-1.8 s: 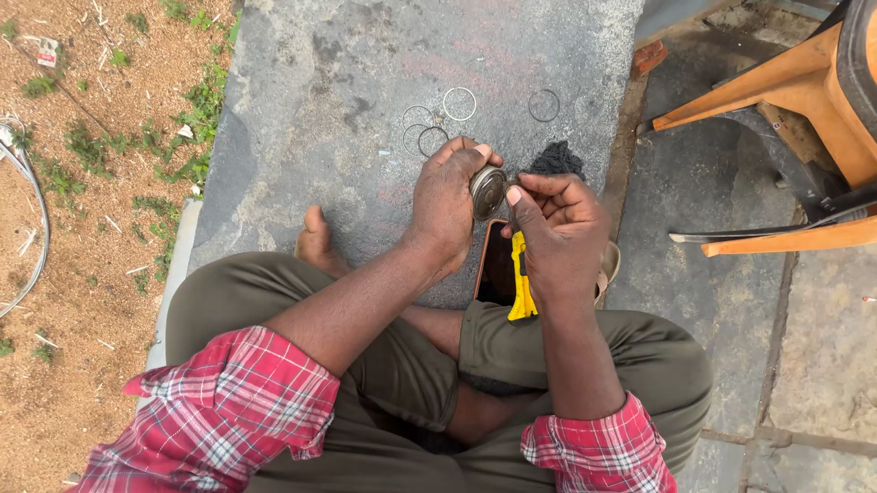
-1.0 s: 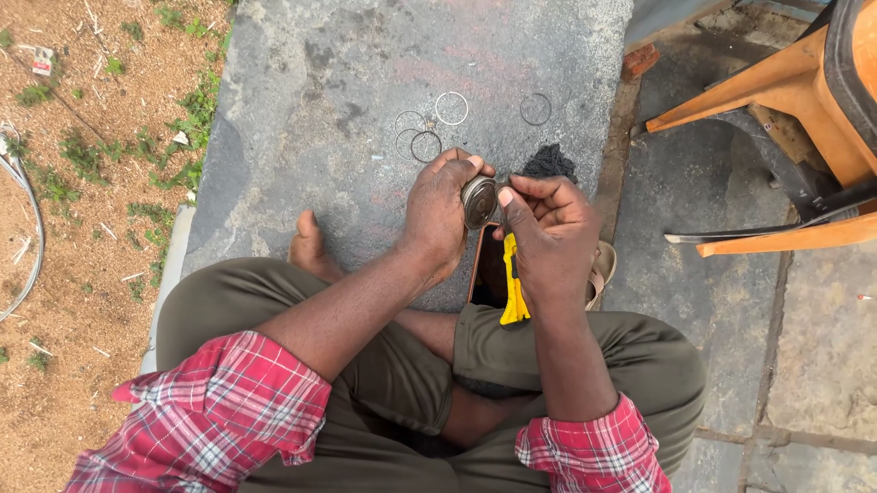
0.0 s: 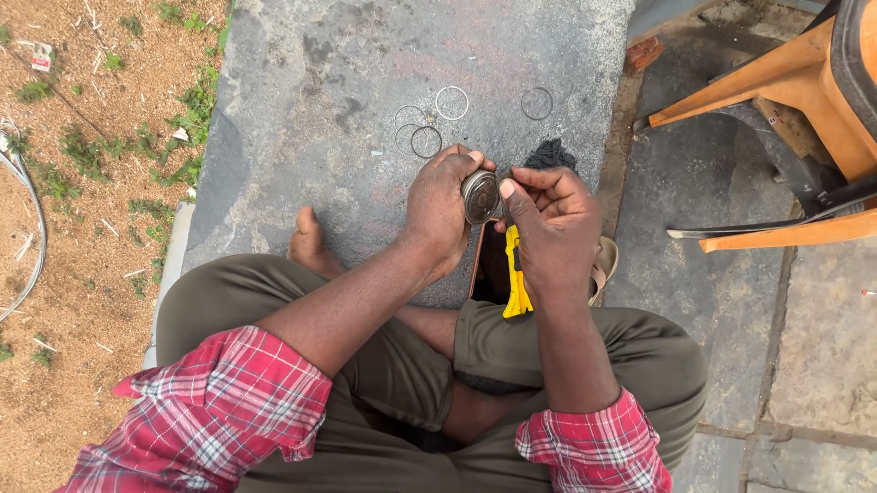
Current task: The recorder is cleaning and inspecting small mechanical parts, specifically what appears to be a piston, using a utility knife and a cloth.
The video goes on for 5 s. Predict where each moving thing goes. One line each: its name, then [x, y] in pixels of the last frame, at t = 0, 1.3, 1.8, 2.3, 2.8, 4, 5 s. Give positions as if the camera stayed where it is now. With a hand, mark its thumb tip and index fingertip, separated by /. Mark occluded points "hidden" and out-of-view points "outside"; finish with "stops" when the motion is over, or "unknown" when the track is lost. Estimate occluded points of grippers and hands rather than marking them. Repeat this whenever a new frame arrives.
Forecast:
yellow utility knife: [515, 266] [507, 250] [536, 232] [541, 221] [581, 218] [585, 198] [580, 193]
right hand: [505, 187]/[512, 177] [499, 182]/[505, 171] [493, 190]/[501, 181] [498, 187]/[506, 181] [490, 199]/[496, 190] [484, 199]/[483, 187] [488, 198]/[485, 189]

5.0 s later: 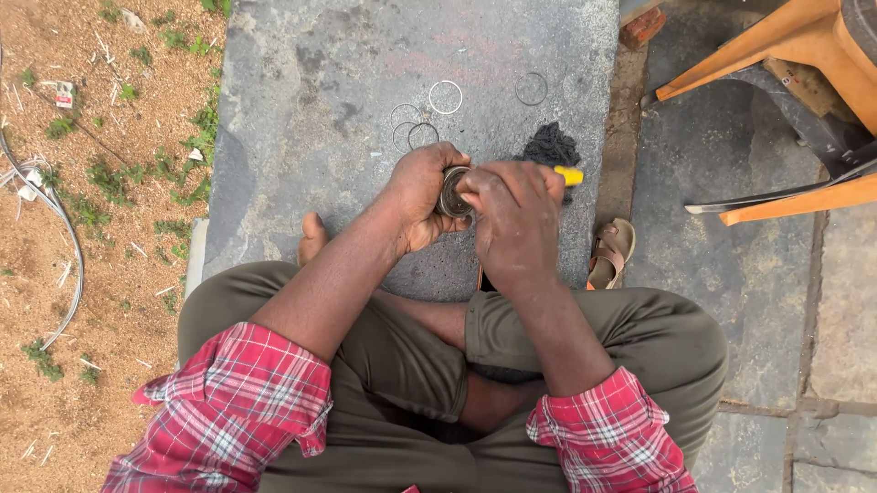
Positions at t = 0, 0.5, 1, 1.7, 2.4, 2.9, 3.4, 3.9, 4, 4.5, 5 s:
yellow utility knife: [559, 175] [545, 147] [556, 190] [526, 238] [498, 285] [499, 268] [500, 253] [500, 254] [511, 298] [512, 293] [517, 213]
left hand: [459, 154]/[473, 170] [458, 152]/[472, 170] [450, 151]/[472, 157] [452, 114]/[474, 170] [450, 115]/[475, 168] [445, 111]/[476, 168] [449, 111]/[474, 173] [450, 111]/[474, 170] [449, 112]/[471, 170] [444, 108]/[476, 167] [452, 109]/[474, 167]
right hand: [469, 189]/[466, 181] [470, 184]/[463, 172] [476, 197]/[475, 186] [492, 177]/[499, 166] [475, 185]/[480, 173] [469, 192]/[475, 179] [485, 179]/[488, 168] [483, 177]/[486, 166] [474, 186]/[477, 174] [477, 179]/[482, 166] [486, 178]/[491, 169]

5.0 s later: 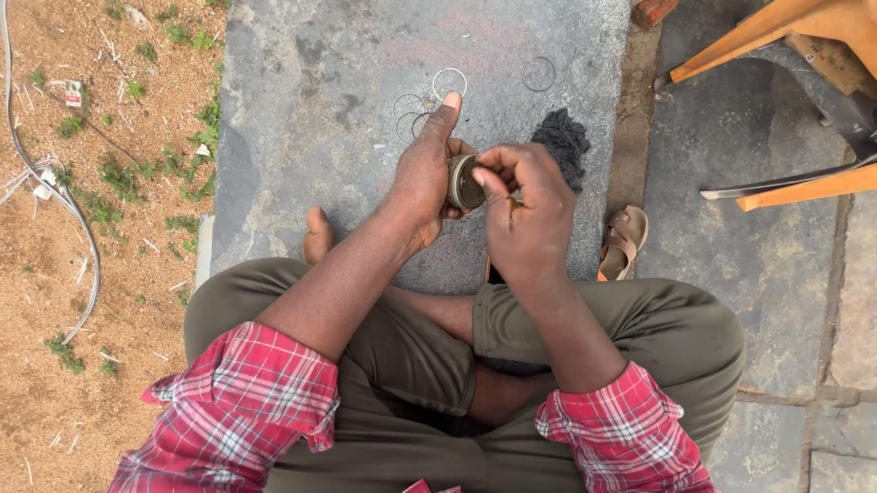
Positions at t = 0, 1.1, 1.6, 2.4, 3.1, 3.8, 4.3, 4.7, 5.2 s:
small metal piston: [463, 182] [456, 177] [450, 163] [451, 158] [456, 176] [469, 178] [460, 167] [472, 166] [462, 164]
yellow utility knife: [514, 207] [506, 211] [503, 219] [499, 287] [490, 282] [502, 285] [511, 286] [517, 235] [510, 241]
left hand: [447, 100]/[472, 159] [441, 97]/[467, 154] [424, 88]/[456, 122] [435, 118]/[451, 121] [451, 139]/[468, 144] [460, 141]/[475, 150] [446, 119]/[465, 131] [471, 126]/[493, 138] [453, 121]/[480, 146]
right hand: [482, 170]/[487, 161] [468, 184]/[477, 175] [465, 193]/[474, 184] [469, 178]/[478, 168] [465, 176]/[474, 167] [491, 150]/[497, 141] [478, 174]/[486, 161] [507, 161]/[510, 152] [456, 188]/[466, 176]

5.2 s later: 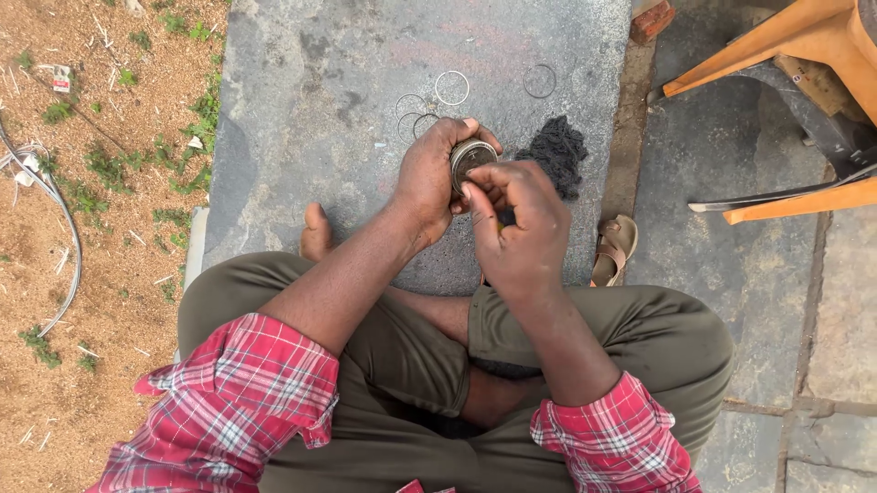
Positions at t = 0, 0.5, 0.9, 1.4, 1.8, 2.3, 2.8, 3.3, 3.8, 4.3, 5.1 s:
yellow utility knife: [517, 243] [511, 249] [506, 254] [500, 254] [496, 255] [518, 223] [514, 264] [510, 303] [493, 262] [529, 214] [519, 220]
left hand: [465, 122]/[489, 148] [472, 129]/[492, 152] [469, 129]/[492, 151] [457, 121]/[481, 141] [460, 123]/[483, 144] [467, 133]/[483, 150] [466, 131]/[477, 152] [460, 132]/[474, 150] [460, 130]/[476, 145] [450, 119]/[471, 138] [461, 127]/[479, 146]
right hand: [468, 187]/[479, 176] [486, 173]/[495, 166] [498, 163]/[505, 157] [488, 170]/[496, 164] [485, 186]/[489, 177] [483, 191]/[488, 188] [476, 193]/[480, 190] [474, 191]/[479, 188] [471, 193]/[475, 189] [493, 180]/[497, 173] [478, 183]/[481, 179]

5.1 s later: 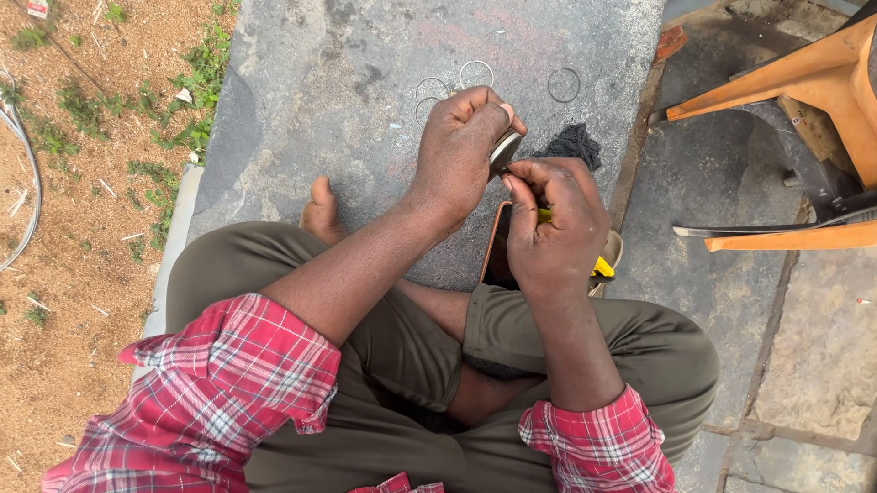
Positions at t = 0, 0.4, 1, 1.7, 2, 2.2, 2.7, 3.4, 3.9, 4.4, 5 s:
small metal piston: [502, 152] [500, 152] [495, 150] [495, 149] [493, 148] [492, 148] [488, 149] [500, 160] [504, 170] stops
yellow utility knife: [551, 219] [550, 220] [549, 213] [548, 218] [535, 221] [535, 220] [532, 222] [544, 214] [543, 217] [547, 215] [532, 246]
left hand: [501, 114]/[515, 137] [499, 110]/[513, 134] [493, 104]/[508, 133] [492, 106]/[507, 131] [491, 104]/[505, 131] [491, 103]/[507, 129] [482, 99]/[499, 113] [500, 114]/[519, 131] [504, 125]/[525, 145] [501, 125]/[521, 147] [504, 136]/[520, 155]
right hand: [512, 176]/[518, 172] [507, 176]/[513, 169] [511, 173]/[515, 165] [507, 174]/[515, 165] [499, 182]/[506, 175] [500, 179]/[506, 171] [494, 185]/[503, 175] [517, 170]/[527, 166] [517, 169]/[527, 163] [518, 170]/[528, 164] [525, 166]/[530, 157]

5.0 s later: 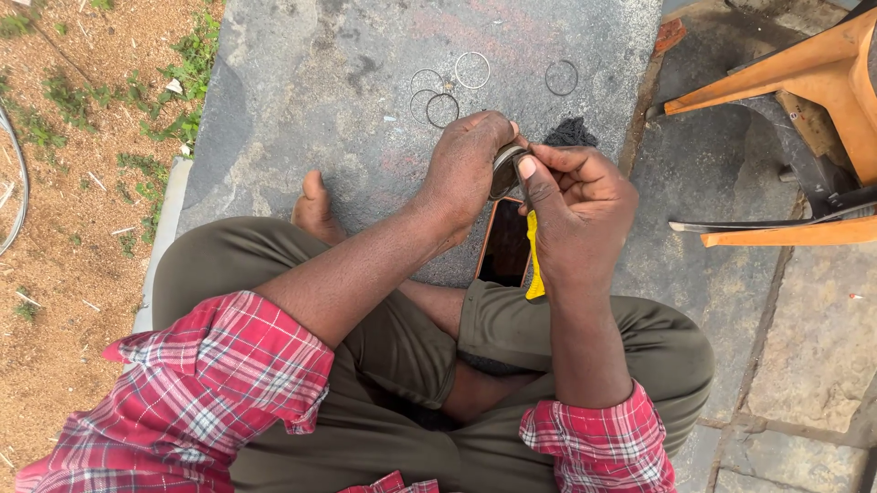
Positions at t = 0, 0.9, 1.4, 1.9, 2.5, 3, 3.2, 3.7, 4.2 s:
yellow utility knife: [533, 244] [536, 286] hidden hidden [558, 206] stops

